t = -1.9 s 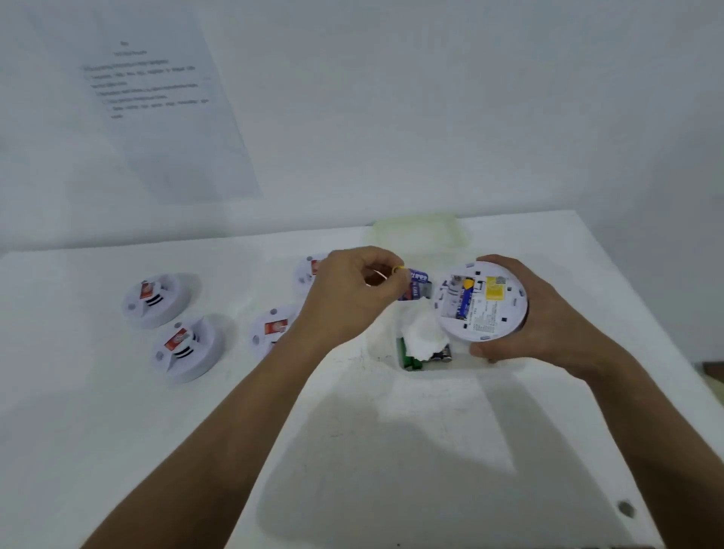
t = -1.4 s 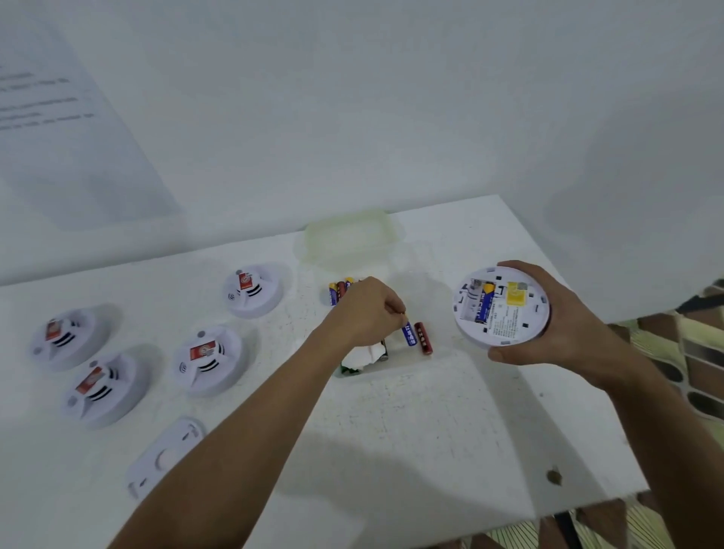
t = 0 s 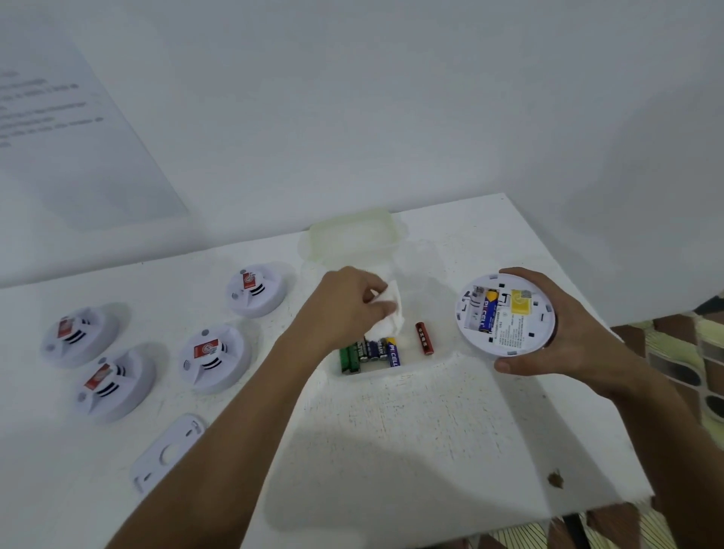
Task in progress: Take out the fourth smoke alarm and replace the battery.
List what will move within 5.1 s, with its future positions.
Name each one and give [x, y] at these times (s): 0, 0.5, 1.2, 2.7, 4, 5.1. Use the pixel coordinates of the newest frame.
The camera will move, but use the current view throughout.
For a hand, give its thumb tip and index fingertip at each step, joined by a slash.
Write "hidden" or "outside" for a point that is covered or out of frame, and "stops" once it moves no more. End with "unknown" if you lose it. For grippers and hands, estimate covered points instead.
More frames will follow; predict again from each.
white round smoke alarm: [506, 315] [616, 366] [454, 305] [414, 295] [468, 289] [452, 282]
crumpled white tissue: [388, 311] [524, 298] hidden [509, 295] stops
blue and yellow battery: [489, 311] [595, 357] [436, 302] [390, 287] [399, 341] [399, 341]
black Eveready battery: [363, 289] [363, 289] hidden hidden hidden [427, 242]
left hand: [394, 302]/[388, 288] [531, 281]/[514, 283] [425, 307]/[435, 290] [403, 293]/[383, 276] [372, 262]/[358, 254] [431, 244]/[429, 231]
right hand: [503, 373]/[493, 281] [597, 423]/[606, 325] [451, 358]/[437, 269] [421, 346]/[394, 267] [473, 340]/[451, 261] [452, 332]/[434, 254]

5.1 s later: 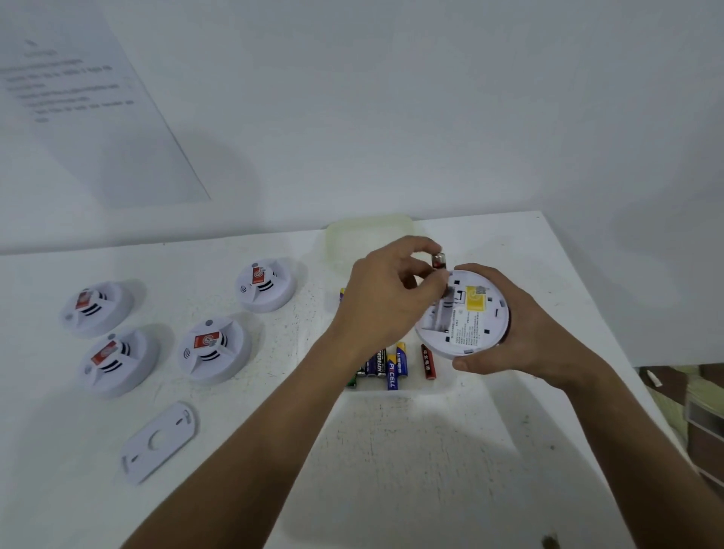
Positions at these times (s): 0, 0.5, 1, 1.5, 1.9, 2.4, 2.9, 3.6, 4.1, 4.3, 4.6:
white round smoke alarm: [464, 312] [459, 324] [447, 322] [449, 303] [458, 309] [455, 308] [401, 331] [229, 372] [182, 389] [195, 386] [198, 393]
black Eveready battery: [439, 267] [442, 320] [430, 324] [434, 300] [444, 306] [440, 306] [382, 329] [212, 374] [165, 394] [179, 389] [182, 396]
blue and yellow battery: hidden hidden hidden [362, 302] [372, 292] [396, 261] [362, 332] [193, 379] [150, 401] [162, 396] [167, 404]
left hand: [444, 269]/[443, 254] [450, 357]/[444, 284] [427, 365]/[431, 301] [372, 284]/[362, 265] [380, 298]/[371, 277] [401, 261]/[392, 249] [368, 334]/[366, 324] [201, 404]/[176, 339] [120, 416]/[101, 389] [164, 464]/[130, 409] [165, 465]/[142, 422]
right hand: [455, 368]/[448, 278] [458, 378]/[440, 285] [448, 378]/[427, 294] [454, 355]/[434, 270] [462, 359]/[443, 279] [456, 358]/[440, 277] [400, 385]/[384, 295] [239, 431]/[210, 336] [198, 448]/[162, 359] [212, 442]/[174, 356] [215, 451]/[177, 363]

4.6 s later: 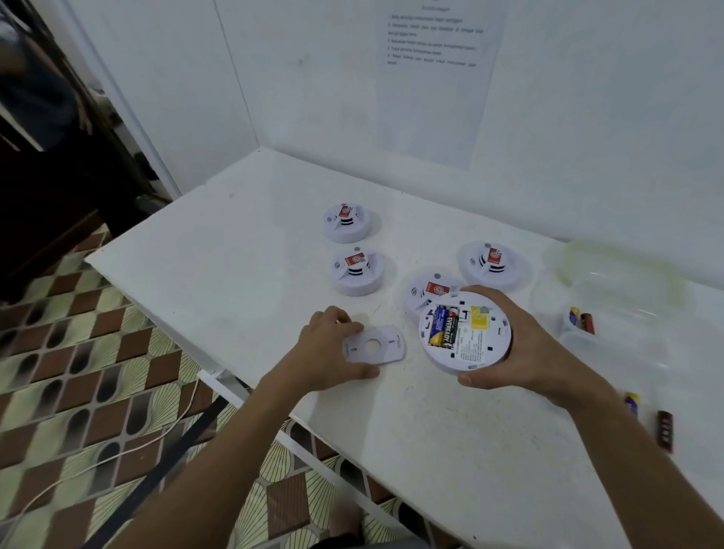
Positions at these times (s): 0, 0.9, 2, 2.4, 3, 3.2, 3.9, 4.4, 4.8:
white round smoke alarm: [465, 332] [458, 327] [465, 320] [468, 316] [470, 327] [472, 323] [462, 320] [450, 318] [440, 309]
white mounting plate: [374, 345] [456, 322] [463, 316] [464, 311] [467, 323] [467, 319] [477, 322] hidden hidden
left hand: [380, 368]/[364, 325] [455, 356]/[448, 295] [457, 344]/[451, 287] [458, 340]/[454, 285] [453, 356]/[452, 297] [454, 352]/[449, 299] [437, 337]/[445, 258] [437, 362]/[442, 280] [426, 349]/[434, 270]
right hand: [464, 386]/[453, 298] [452, 377]/[447, 286] [456, 366]/[454, 280] [460, 362]/[456, 276] [468, 378]/[453, 287] [465, 366]/[457, 281] [457, 370]/[455, 277] [445, 371]/[451, 278] [435, 359]/[445, 271]

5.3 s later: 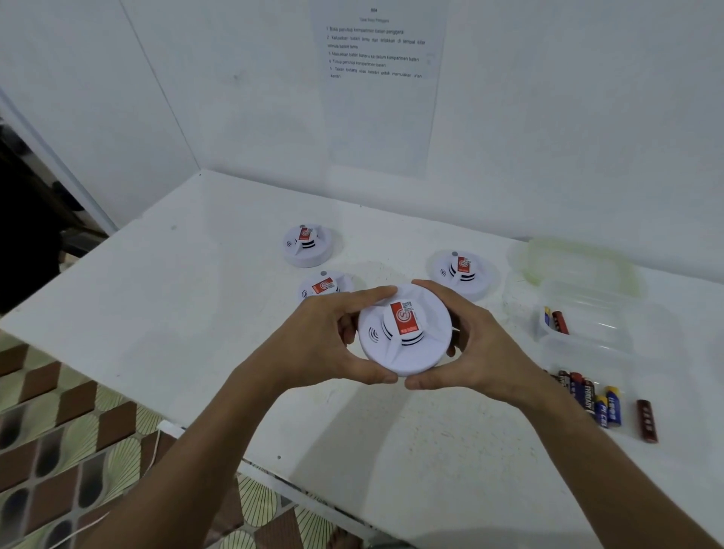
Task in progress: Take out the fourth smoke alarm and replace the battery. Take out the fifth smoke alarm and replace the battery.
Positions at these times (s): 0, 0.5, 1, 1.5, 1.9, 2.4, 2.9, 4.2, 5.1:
white round smoke alarm: [405, 329] [381, 316] [370, 314] [363, 313] [363, 309] [364, 308] [363, 305] [387, 252] [376, 255]
left hand: [395, 373]/[398, 291] [357, 354]/[370, 274] [335, 348]/[350, 278] [329, 343]/[336, 272] [330, 340]/[340, 271] [326, 336]/[339, 270] [327, 334]/[336, 268] [367, 272]/[374, 237] [434, 281]/[440, 243]
right hand: [405, 381]/[406, 288] [371, 364]/[380, 278] [346, 358]/[361, 278] [340, 356]/[357, 276] [340, 351]/[358, 272] [340, 348]/[361, 271] [338, 345]/[358, 267] [374, 279]/[387, 233] [458, 291]/[491, 251]

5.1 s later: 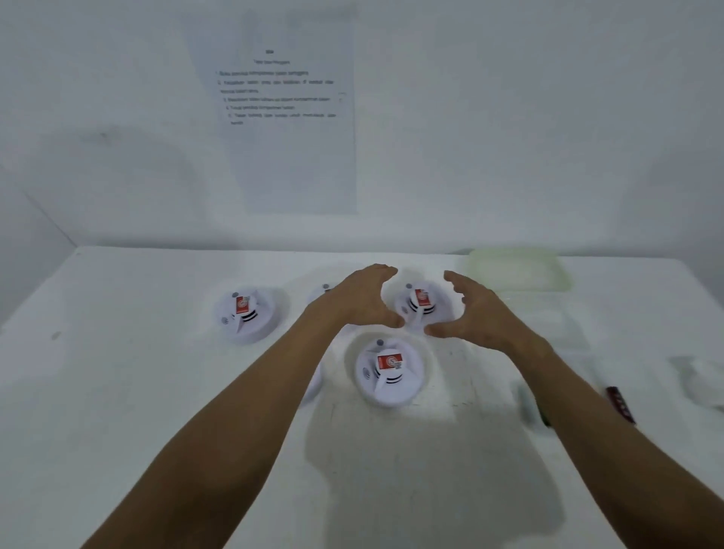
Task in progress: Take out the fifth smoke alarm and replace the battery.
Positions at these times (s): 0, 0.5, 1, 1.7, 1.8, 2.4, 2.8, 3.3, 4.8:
white round smoke alarm: [422, 304] [433, 305] [519, 323] [533, 350] [531, 356] [519, 371] [542, 366] [554, 388] [604, 386]
white mounting plate: hidden hidden [533, 322] [562, 355] [560, 361] [543, 379] [539, 367] [463, 455] [501, 457]
dark battery with red end: hidden hidden hidden hidden hidden hidden hidden [552, 403] [620, 397]
blue and yellow battery: hidden hidden hidden hidden hidden hidden hidden [549, 394] [602, 390]
left hand: [401, 324]/[393, 280] [423, 334]/[418, 294] [508, 349]/[501, 293] [552, 386]/[528, 320] [553, 393]/[526, 328] [530, 415]/[501, 357] [529, 413]/[490, 355] [470, 489]/[431, 434] [616, 422]/[599, 364]
right hand: [428, 330]/[445, 279] [433, 342]/[436, 278] [534, 388]/[515, 293] [538, 412]/[527, 310] [538, 418]/[526, 316] [530, 433]/[515, 335] [554, 430]/[536, 329] [578, 461]/[547, 354] [628, 452]/[597, 345]

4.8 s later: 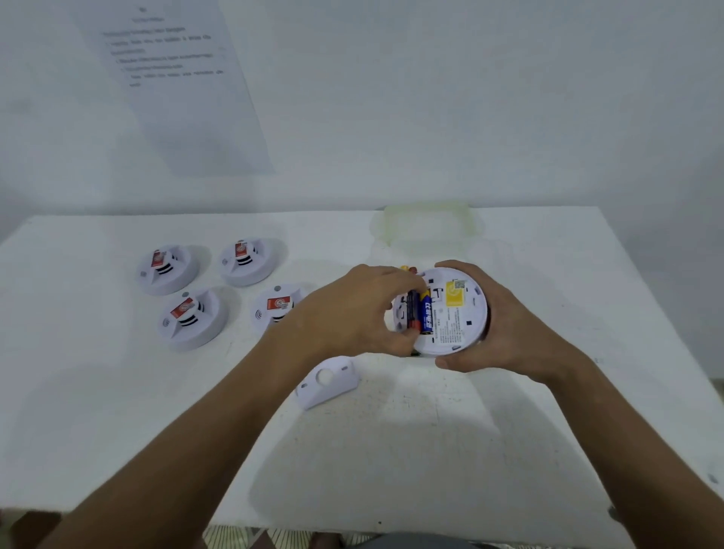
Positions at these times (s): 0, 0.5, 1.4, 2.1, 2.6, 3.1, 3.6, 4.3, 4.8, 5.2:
white round smoke alarm: [441, 311] [525, 291] [594, 308] [572, 316] [564, 312] [560, 303] [568, 304] [557, 298] [551, 295] [546, 293]
dark battery with red end: [414, 310] [495, 287] [480, 341] hidden hidden [485, 335] stops
blue and yellow battery: [427, 311] [513, 287] [589, 302] [570, 310] [562, 305] [553, 294] [489, 335] [490, 328] stops
red battery: hidden hidden [442, 274] [442, 274] [442, 274] [442, 274] [442, 274] [425, 276] [446, 251] [544, 252]
left hand: [423, 336]/[429, 289] [490, 297]/[504, 283] [485, 319]/[483, 314] [549, 325]/[552, 290] [567, 336]/[546, 289] [543, 284]/[530, 275] [488, 316]/[479, 305] [429, 280]/[415, 266] [442, 245]/[432, 246] [526, 244]/[527, 227]
right hand: [439, 363]/[429, 273] [513, 344]/[512, 259] [581, 361]/[584, 275] [561, 366]/[562, 276] [554, 354]/[552, 273] [546, 349]/[551, 267] [560, 355]/[562, 271] [549, 348]/[550, 265] [546, 346]/[546, 262] [538, 342]/[538, 260]

